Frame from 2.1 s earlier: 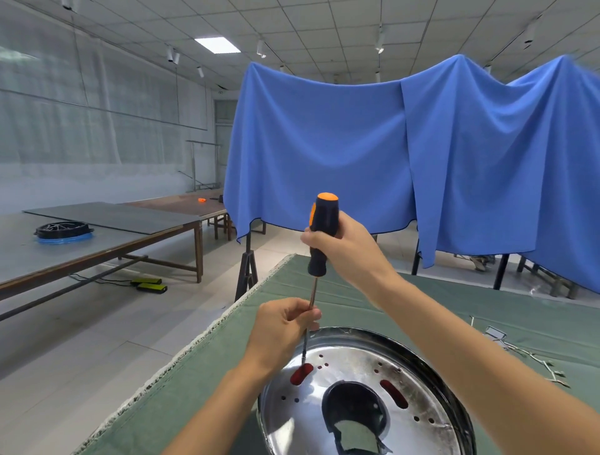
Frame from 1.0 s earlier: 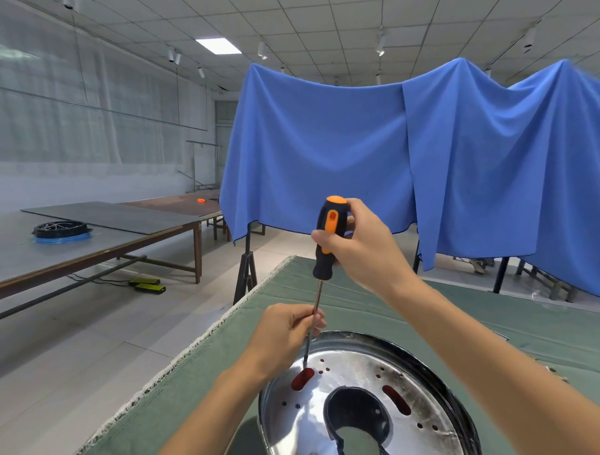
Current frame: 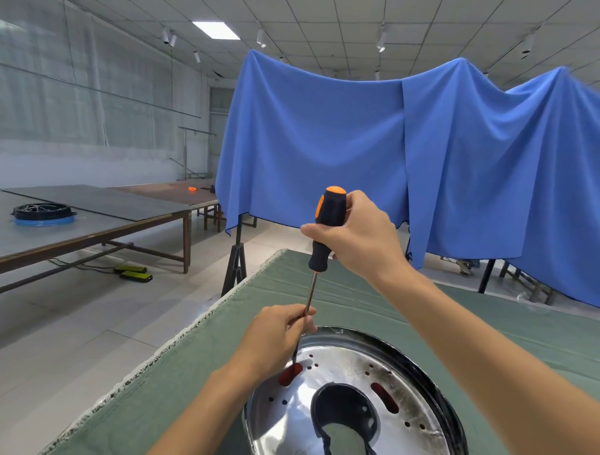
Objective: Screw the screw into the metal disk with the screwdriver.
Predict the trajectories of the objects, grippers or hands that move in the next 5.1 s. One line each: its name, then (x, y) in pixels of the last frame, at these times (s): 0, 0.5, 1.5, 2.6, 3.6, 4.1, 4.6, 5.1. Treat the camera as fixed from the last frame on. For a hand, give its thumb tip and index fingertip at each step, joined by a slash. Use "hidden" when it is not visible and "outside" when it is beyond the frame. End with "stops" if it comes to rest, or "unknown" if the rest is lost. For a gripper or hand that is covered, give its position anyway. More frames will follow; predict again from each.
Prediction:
black and orange screwdriver: (321, 253) (318, 250) (318, 255) (311, 256) (315, 253) (349, 230) (361, 319) (362, 343)
metal disk in red and black round housing: (350, 408) (350, 408) (353, 409) (355, 410) (362, 411) (362, 409) (360, 414) (349, 410)
left hand: (309, 312)/(317, 307) (309, 313)/(312, 328) (277, 362)/(303, 335) (275, 362)/(302, 334) (275, 366)/(302, 331) (281, 362)/(300, 334) (295, 325)/(289, 333) (305, 313)/(307, 310)
right hand: (302, 224)/(328, 214) (300, 210)/(320, 201) (309, 221)/(318, 219) (301, 214)/(323, 207) (303, 211)/(316, 203) (352, 192)/(371, 189) (364, 319)/(374, 301) (358, 347)/(376, 358)

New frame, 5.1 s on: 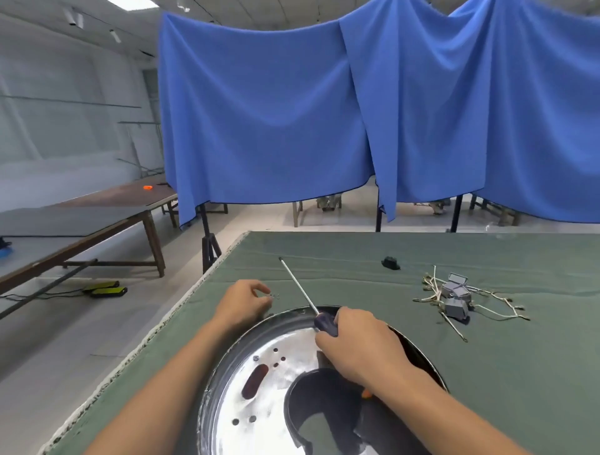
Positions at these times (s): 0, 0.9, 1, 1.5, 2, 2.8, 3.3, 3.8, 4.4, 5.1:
black and orange screwdriver: (326, 324) (328, 325) (327, 326) (326, 327) (326, 326) (327, 320) (306, 327) (305, 338) (305, 339) (312, 321)
metal disk in red and black round housing: (323, 399) (322, 401) (322, 401) (324, 400) (323, 401) (332, 412) (325, 413) (326, 413) (325, 415) (326, 419)
small silver screw: hidden hidden hidden hidden hidden (226, 261) (209, 290) (204, 303) (203, 305) (205, 267)
left hand: (269, 299)/(272, 296) (274, 300)/(276, 308) (274, 301)/(276, 308) (252, 303)/(258, 303) (248, 307)/(246, 308) (227, 260)/(233, 262) (212, 294)/(221, 281) (203, 307)/(211, 295) (202, 305)/(208, 296) (241, 281)/(255, 286)
right hand: (323, 328)/(343, 337) (324, 332)/(341, 342) (325, 332)/(341, 343) (323, 334)/(334, 341) (322, 332)/(335, 339) (321, 325)/(337, 332) (293, 324)/(303, 322) (291, 337)/(307, 337) (291, 336)/(308, 338) (304, 323)/(309, 333)

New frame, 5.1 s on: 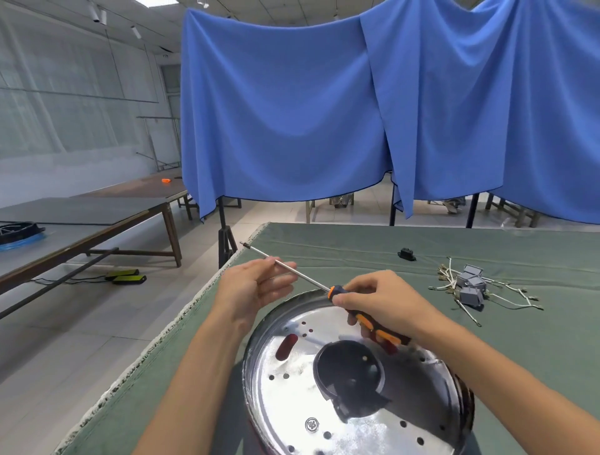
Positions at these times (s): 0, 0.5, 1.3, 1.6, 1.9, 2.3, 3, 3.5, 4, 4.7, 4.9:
black and orange screwdriver: (339, 296) (400, 235) (450, 257) (442, 265) (441, 268) (440, 256) (392, 281) (390, 274) (418, 237) (386, 193) (386, 184)
metal disk in red and black round housing: (352, 375) (352, 375) (352, 377) (343, 384) (342, 388) (340, 393) (321, 422) (338, 414) (379, 379) stops
small silver screw: (245, 244) (289, 245) (363, 247) (357, 257) (355, 262) (354, 255) (328, 289) (327, 292) (337, 250) (317, 251) (316, 258)
left hand: (273, 260)/(285, 264) (327, 241)/(338, 243) (350, 338)/(364, 288) (346, 357)/(377, 286) (359, 350)/(372, 290) (350, 359)/(356, 310) (311, 335)/(287, 313) (268, 357)/(260, 362) (290, 335)/(283, 326) (318, 312)/(325, 317) (315, 313)/(324, 318)
right hand: (332, 296)/(336, 306) (419, 246)/(386, 225) (419, 250)/(420, 244) (413, 254)/(413, 251) (411, 258)/(411, 255) (411, 248)/(410, 246) (363, 279)/(366, 276) (366, 271)/(367, 269) (390, 234)/(391, 233) (356, 187)/(374, 209) (358, 185)/(378, 205)

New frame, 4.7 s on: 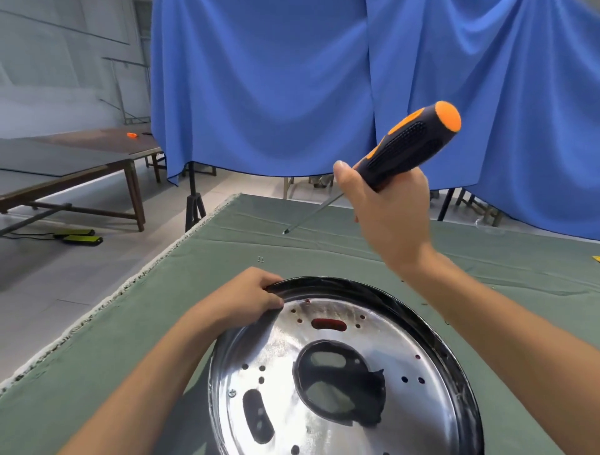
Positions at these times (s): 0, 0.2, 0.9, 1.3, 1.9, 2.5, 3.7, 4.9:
black and orange screwdriver: (375, 171) (377, 160) (372, 153) (366, 162) (363, 174) (343, 176) (324, 175) (331, 180)
small silver screw: (285, 232) (283, 241) (303, 277) (308, 289) (306, 300) (304, 302) (313, 303) (314, 299)
left hand: (281, 300)/(289, 306) (277, 301)/(286, 306) (280, 304)/(290, 310) (284, 302)/(291, 310) (281, 302)/(286, 309) (282, 302)/(286, 309) (325, 274)/(322, 266) (320, 269)/(326, 267)
right hand: (341, 159)/(357, 189) (344, 157)/(364, 185) (347, 165)/(381, 167) (345, 176)/(379, 181) (343, 186)/(373, 193) (325, 185)/(355, 190) (290, 159)/(313, 198) (307, 120)/(348, 102)

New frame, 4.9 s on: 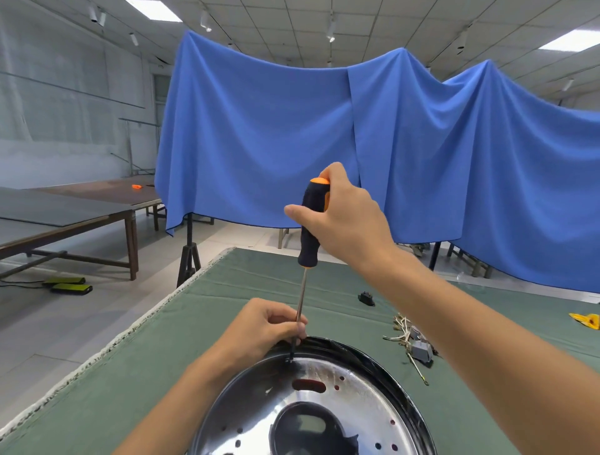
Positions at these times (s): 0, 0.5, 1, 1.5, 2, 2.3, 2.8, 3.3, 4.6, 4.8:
black and orange screwdriver: (309, 249) (313, 253) (300, 260) (311, 261) (305, 265) (309, 266) (313, 268) (314, 271) (325, 268) (326, 269)
left hand: (301, 327)/(306, 325) (301, 335)/(306, 328) (269, 345)/(297, 340) (264, 354)/(291, 347) (265, 353)/(289, 343) stops
right hand: (287, 203)/(320, 189) (289, 197)/(325, 205) (284, 216)/(299, 220) (296, 234)/(314, 222) (282, 224)/(305, 219) (302, 218)/(311, 222) (312, 210)/(324, 212) (301, 224)/(322, 227) (314, 218)/(343, 224) (316, 232)/(340, 233)

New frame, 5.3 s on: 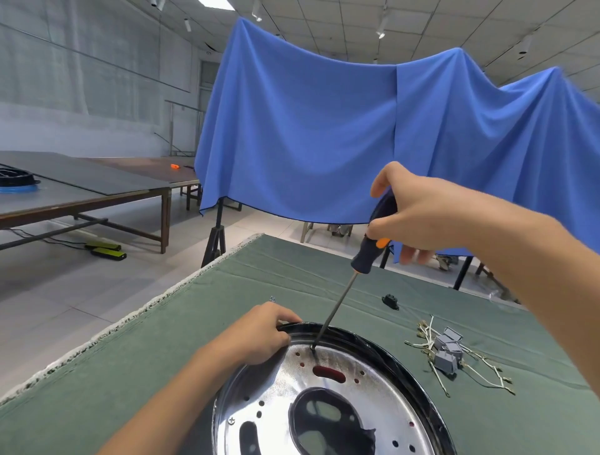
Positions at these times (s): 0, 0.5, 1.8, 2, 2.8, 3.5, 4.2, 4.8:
black and orange screwdriver: (366, 257) (373, 261) (344, 255) (353, 253) (361, 264) (370, 309) (366, 331) (365, 332)
metal disk in red and black round housing: (330, 419) (329, 420) (330, 420) (330, 420) (334, 420) (382, 372) (381, 400) (379, 399)
small silver screw: (313, 348) (313, 348) (312, 349) (311, 348) (308, 347) (307, 351) (305, 355) (304, 356)
left hand: (288, 332)/(307, 328) (288, 332)/(305, 330) (287, 332)/(307, 328) (290, 332)/(308, 327) (282, 332)/(277, 345) (289, 339)/(300, 337) (271, 312)/(278, 320) (271, 297)/(274, 298)
right hand: (362, 225)/(375, 207) (362, 228)/(397, 226) (331, 214)/(354, 215) (350, 209)/(368, 218) (382, 252)/(386, 248) (388, 310)/(396, 295) (362, 347)/(375, 347) (360, 346)/(376, 349)

